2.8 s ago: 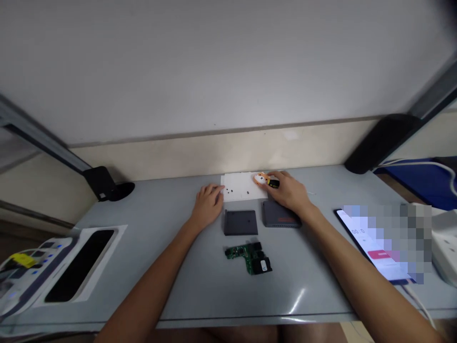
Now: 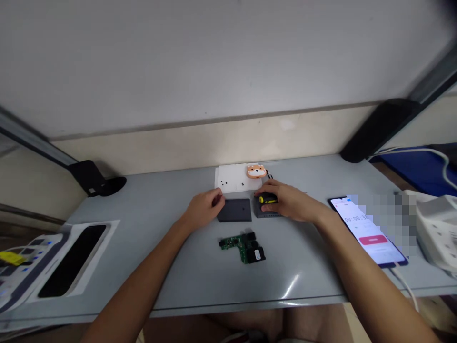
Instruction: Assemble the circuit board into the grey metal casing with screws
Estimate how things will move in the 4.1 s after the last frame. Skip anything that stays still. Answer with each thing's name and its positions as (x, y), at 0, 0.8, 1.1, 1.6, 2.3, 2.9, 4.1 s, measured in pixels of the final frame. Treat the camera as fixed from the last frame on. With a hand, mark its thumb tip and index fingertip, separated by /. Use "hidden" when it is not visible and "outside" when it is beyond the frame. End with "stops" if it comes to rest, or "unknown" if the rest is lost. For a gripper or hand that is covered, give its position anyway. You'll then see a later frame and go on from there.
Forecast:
black and yellow screwdriver: (271, 199) (260, 241) (251, 252) (261, 213) (255, 220) (260, 215) (262, 218)
green circuit board: (245, 246) (245, 246) (237, 244) (243, 200) (239, 210) stops
left hand: (221, 199)/(217, 205) (220, 199)/(215, 205) (218, 196)/(211, 205) (209, 205)/(207, 208) (216, 207)/(218, 209) stops
right hand: (261, 208)/(253, 200) (251, 257)/(247, 244) (261, 270)/(244, 248) (254, 217)/(248, 203) (255, 226)/(240, 209) (257, 222)/(242, 210) (254, 225)/(243, 212)

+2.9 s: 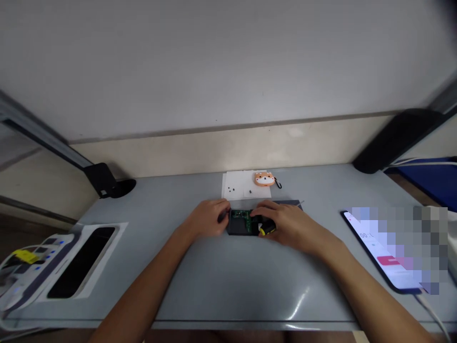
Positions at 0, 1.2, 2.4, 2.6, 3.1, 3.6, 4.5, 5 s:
black and yellow screwdriver: (269, 226) (271, 229) (255, 258) (260, 255) (292, 221) (304, 189) (276, 197) (281, 195)
left hand: (223, 215)/(225, 218) (224, 215)/(227, 219) (269, 316)/(255, 320) (270, 319)/(255, 320) (264, 296)/(259, 298) (252, 244)/(257, 212) (256, 239)/(261, 216) (255, 239)/(261, 217)
right hand: (265, 232)/(250, 219) (263, 236)/(251, 221) (235, 257)/(236, 260) (239, 253)/(243, 257) (268, 222)/(270, 226) (314, 167)/(301, 189) (266, 191)/(266, 195) (271, 186)/(270, 192)

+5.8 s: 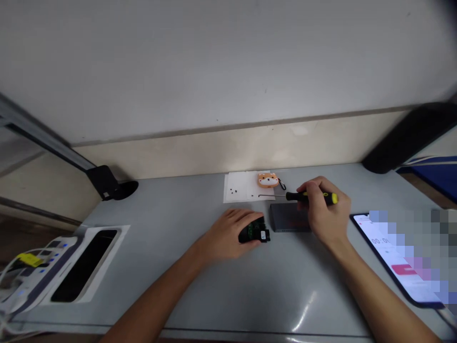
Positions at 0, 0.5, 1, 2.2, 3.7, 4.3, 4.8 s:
black and yellow screwdriver: (303, 197) (306, 199) (295, 206) (287, 199) (278, 206) stops
left hand: (257, 241)/(263, 217) (259, 243)/(263, 217) (248, 213)/(250, 217) (255, 226)/(256, 220) (257, 240)/(265, 221) stops
right hand: (304, 183)/(299, 194) (312, 182)/(303, 197) (297, 186)/(290, 206) (287, 190)/(286, 192) (270, 203)/(274, 203) stops

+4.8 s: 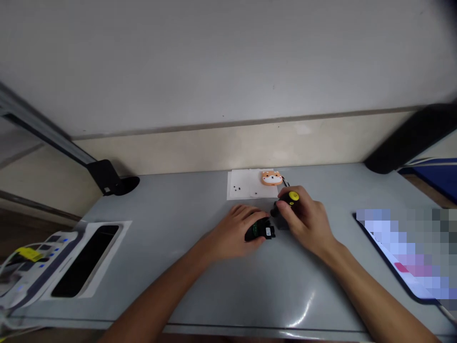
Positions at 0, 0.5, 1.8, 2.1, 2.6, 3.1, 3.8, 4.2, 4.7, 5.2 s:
black and yellow screwdriver: (284, 202) (294, 198) (289, 199) (290, 198) (291, 199) (287, 200) (283, 204) (277, 205) (275, 198) (273, 202)
left hand: (263, 238)/(270, 219) (260, 225)/(258, 223) (266, 246)/(267, 209) (263, 239)/(267, 216) (261, 238)/(269, 215) (262, 238)/(269, 216) (262, 238)/(268, 216) (262, 238)/(267, 215) (264, 238)/(267, 217) (265, 238)/(266, 220)
right hand: (277, 202)/(280, 201) (297, 188)/(293, 191) (284, 193)/(287, 195) (286, 191)/(288, 194) (286, 192)/(288, 195) (281, 194)/(285, 197) (276, 199)/(280, 199) (268, 203)/(269, 202) (268, 190)/(265, 191) (261, 198)/(266, 205)

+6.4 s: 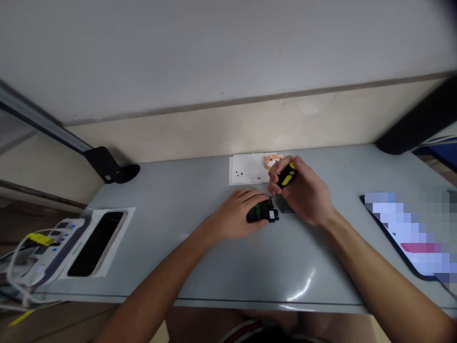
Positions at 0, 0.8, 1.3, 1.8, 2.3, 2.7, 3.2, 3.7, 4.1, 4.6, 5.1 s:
black and yellow screwdriver: (283, 179) (286, 183) (290, 182) (287, 183) (287, 182) (286, 182) (287, 180) (289, 178) (289, 188) (288, 183) (294, 180)
left hand: (266, 220)/(272, 202) (266, 220)/(266, 213) stops
right hand: (297, 152)/(280, 174) (289, 166)/(292, 175) (284, 169)/(294, 174) (284, 165)/(293, 175) (299, 163)/(293, 173) (297, 160)/(287, 170) (293, 159)/(285, 165) (304, 148)/(283, 165) (293, 155)/(302, 174) (297, 162)/(294, 179) (277, 164)/(291, 177)

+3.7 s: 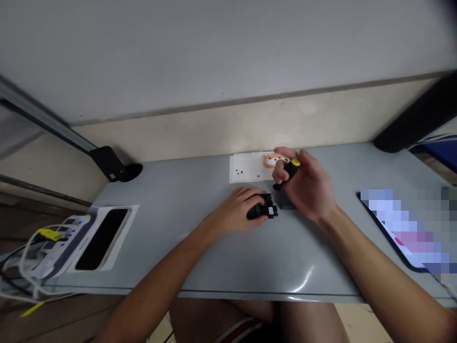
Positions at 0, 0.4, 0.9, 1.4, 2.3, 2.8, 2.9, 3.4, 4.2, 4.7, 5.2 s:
black and yellow screwdriver: (286, 174) (286, 184) (285, 179) (291, 177) (292, 164) (290, 167) (289, 168) (288, 169) (273, 169) (270, 172) (268, 174)
left hand: (265, 217)/(265, 209) (265, 216)/(265, 210) (265, 217)/(263, 208) (265, 216)/(265, 209) (240, 182)/(248, 185) (248, 185)/(248, 187) (249, 186)/(248, 187) (247, 186)/(250, 187) (228, 185)/(241, 187) (236, 191)/(246, 195) (237, 190)/(245, 196)
right hand: (299, 145)/(281, 162) (289, 152)/(299, 171) (292, 158)/(291, 175) (275, 161)/(288, 174) (291, 148)/(289, 163) (297, 142)/(289, 166) (296, 143)/(289, 167) (294, 144)/(287, 168) (277, 162)/(276, 161) (273, 167)/(273, 163) (269, 169)/(269, 165)

